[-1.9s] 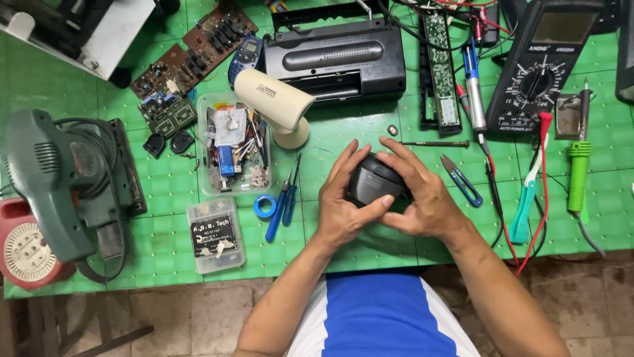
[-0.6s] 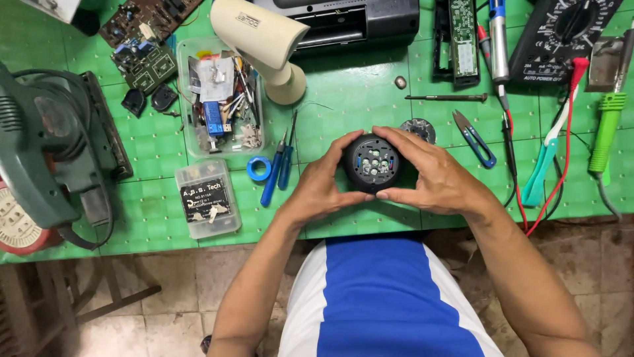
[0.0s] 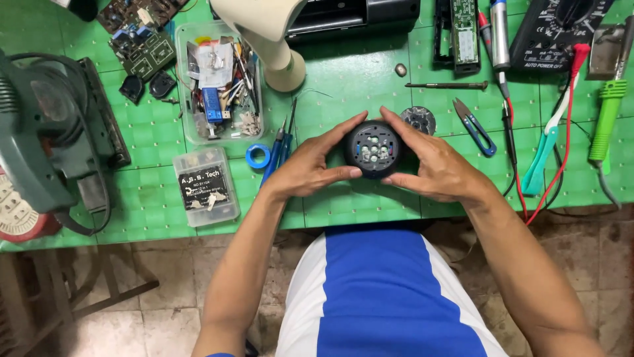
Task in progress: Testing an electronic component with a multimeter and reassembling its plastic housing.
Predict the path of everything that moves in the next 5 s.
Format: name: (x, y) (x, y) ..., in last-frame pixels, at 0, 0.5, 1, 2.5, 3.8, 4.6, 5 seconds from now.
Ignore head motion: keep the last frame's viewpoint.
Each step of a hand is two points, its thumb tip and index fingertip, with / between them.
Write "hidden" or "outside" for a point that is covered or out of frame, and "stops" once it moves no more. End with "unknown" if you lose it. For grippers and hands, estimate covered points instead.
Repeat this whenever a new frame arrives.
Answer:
round black and grey mini speaker: (373, 150) (371, 137) (372, 137) (369, 154) (370, 146) (371, 135) (369, 135)
left hand: (362, 173)/(366, 115) (361, 153)/(360, 106) (365, 155)/(362, 109) (369, 184)/(355, 124) (367, 177)/(358, 115) (361, 131)/(365, 104) (354, 125)/(361, 108)
right hand: (389, 181)/(382, 113) (379, 159)/(389, 88) (382, 161)/(385, 101) (388, 148)/(386, 122) (395, 137)/(378, 122) (385, 119)/(368, 128) (386, 113)/(370, 135)

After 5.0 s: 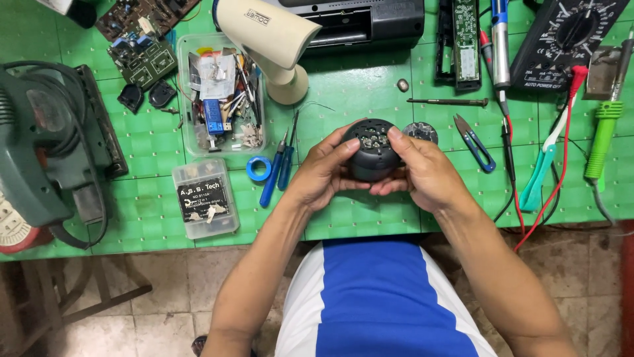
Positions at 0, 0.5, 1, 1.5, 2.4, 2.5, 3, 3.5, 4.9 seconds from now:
round black and grey mini speaker: (371, 151) (369, 148) (368, 149) (375, 161) (389, 177) (387, 182) (388, 190) (395, 194) (386, 172)
left hand: (357, 142)/(363, 123) (349, 127)/(365, 137) (353, 143)/(361, 118) (360, 184)/(352, 125) (373, 216)/(368, 127) (368, 219)/(374, 138) (362, 206)/(383, 159) (367, 207)/(390, 162) (370, 190)/(376, 132)
right hand: (390, 130)/(372, 150) (384, 122)/(367, 151) (388, 128)/(367, 139) (406, 135)/(373, 136) (417, 203)/(400, 144) (408, 212)/(397, 149) (397, 221)/(401, 158) (396, 235)/(406, 163) (410, 174)/(387, 156)

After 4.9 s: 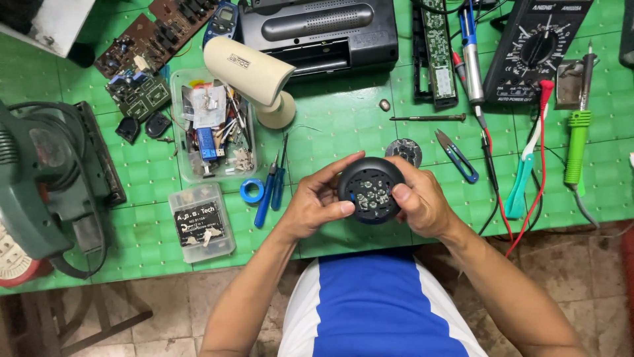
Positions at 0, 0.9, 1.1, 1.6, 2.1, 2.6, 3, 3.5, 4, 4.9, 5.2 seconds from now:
round black and grey mini speaker: (371, 189) (359, 180) (361, 181) (360, 187) (357, 190) (358, 183) (366, 175) (366, 175) (362, 175) (366, 185) (366, 184)
left hand: (355, 207)/(358, 152) (344, 186)/(346, 147) (348, 188)/(344, 149) (352, 224)/(342, 153) (358, 216)/(346, 161) (352, 209)/(333, 146) (369, 203)/(351, 144) (373, 191)/(346, 131) (380, 205)/(346, 139) (380, 224)/(359, 155) (379, 221)/(359, 153)
right hand: (393, 190)/(372, 174) (367, 221)/(377, 145) (362, 215)/(373, 150) (362, 223)/(374, 153) (349, 220)/(372, 160) (362, 213)/(376, 151) (362, 219)/(378, 144) (362, 204)/(368, 150) (385, 216)/(377, 143) (383, 221)/(370, 153) (383, 221)/(371, 151)

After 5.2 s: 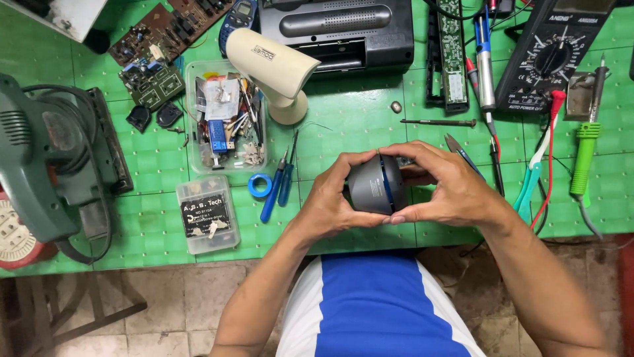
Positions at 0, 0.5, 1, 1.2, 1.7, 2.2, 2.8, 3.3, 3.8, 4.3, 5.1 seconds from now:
left hand: (388, 221)/(371, 152) (385, 223)/(376, 153) (379, 207)/(367, 149) (379, 195)/(367, 146) (376, 188)/(367, 145) (369, 179)/(369, 148) (373, 180)/(371, 151) (379, 198)/(371, 149) (380, 207)/(372, 150) stops
right hand: (392, 220)/(384, 150) (388, 225)/(385, 152) (402, 193)/(393, 148) (397, 193)/(388, 146) (396, 194)/(388, 148) (387, 186)/(385, 146) (386, 189)/(385, 150) (390, 202)/(389, 147) (389, 206)/(387, 148) (387, 207)/(386, 150) (388, 211)/(388, 151)

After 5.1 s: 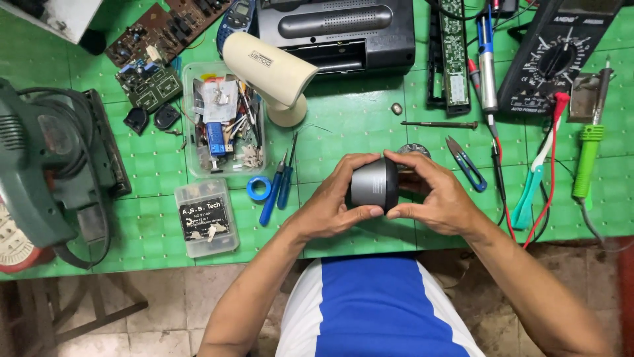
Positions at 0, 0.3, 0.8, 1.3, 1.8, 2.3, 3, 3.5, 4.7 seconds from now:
round black and grey mini speaker: (373, 185) (375, 182) (381, 171) (379, 156) (380, 152) (381, 153) (377, 149) (383, 152) (386, 153)
left hand: (381, 213)/(376, 158) (384, 213)/(382, 153) (389, 201)/(385, 143) (385, 156)/(376, 134) (382, 128)/(378, 129) (379, 127)/(376, 134) (372, 111)/(374, 140) (386, 147)/(383, 119) (399, 182)/(368, 119)
right hand: (387, 215)/(388, 154) (389, 214)/(391, 150) (392, 200)/(395, 138) (393, 158)/(387, 132) (396, 159)/(383, 128) (394, 158)/(383, 134) (393, 135)/(376, 144) (397, 164)/(392, 115) (388, 181)/(408, 124)

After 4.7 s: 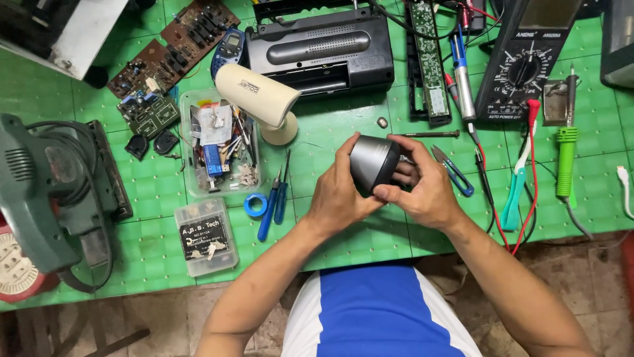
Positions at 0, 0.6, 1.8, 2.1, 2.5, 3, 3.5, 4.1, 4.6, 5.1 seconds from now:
round black and grey mini speaker: (373, 165) (385, 175) (396, 181) (395, 179) (396, 176) (385, 166) (386, 165) (369, 177) (360, 194) (357, 192)
left hand: (388, 192)/(354, 134) (385, 203)/(377, 143) (386, 208)/(382, 156) (389, 207)/(384, 156) (390, 205)/(381, 152) (371, 183)/(364, 134) (360, 165)/(370, 138) (355, 158)/(361, 147) (352, 172)/(356, 164) (363, 223)/(348, 161)
right hand: (377, 191)/(393, 137) (382, 202)/(377, 140) (383, 217)/(390, 148) (377, 211)/(387, 147) (388, 204)/(389, 146) (411, 156)/(387, 127) (405, 152)/(389, 132) (387, 173)/(378, 167) (372, 189)/(373, 185) (427, 151)/(426, 136)

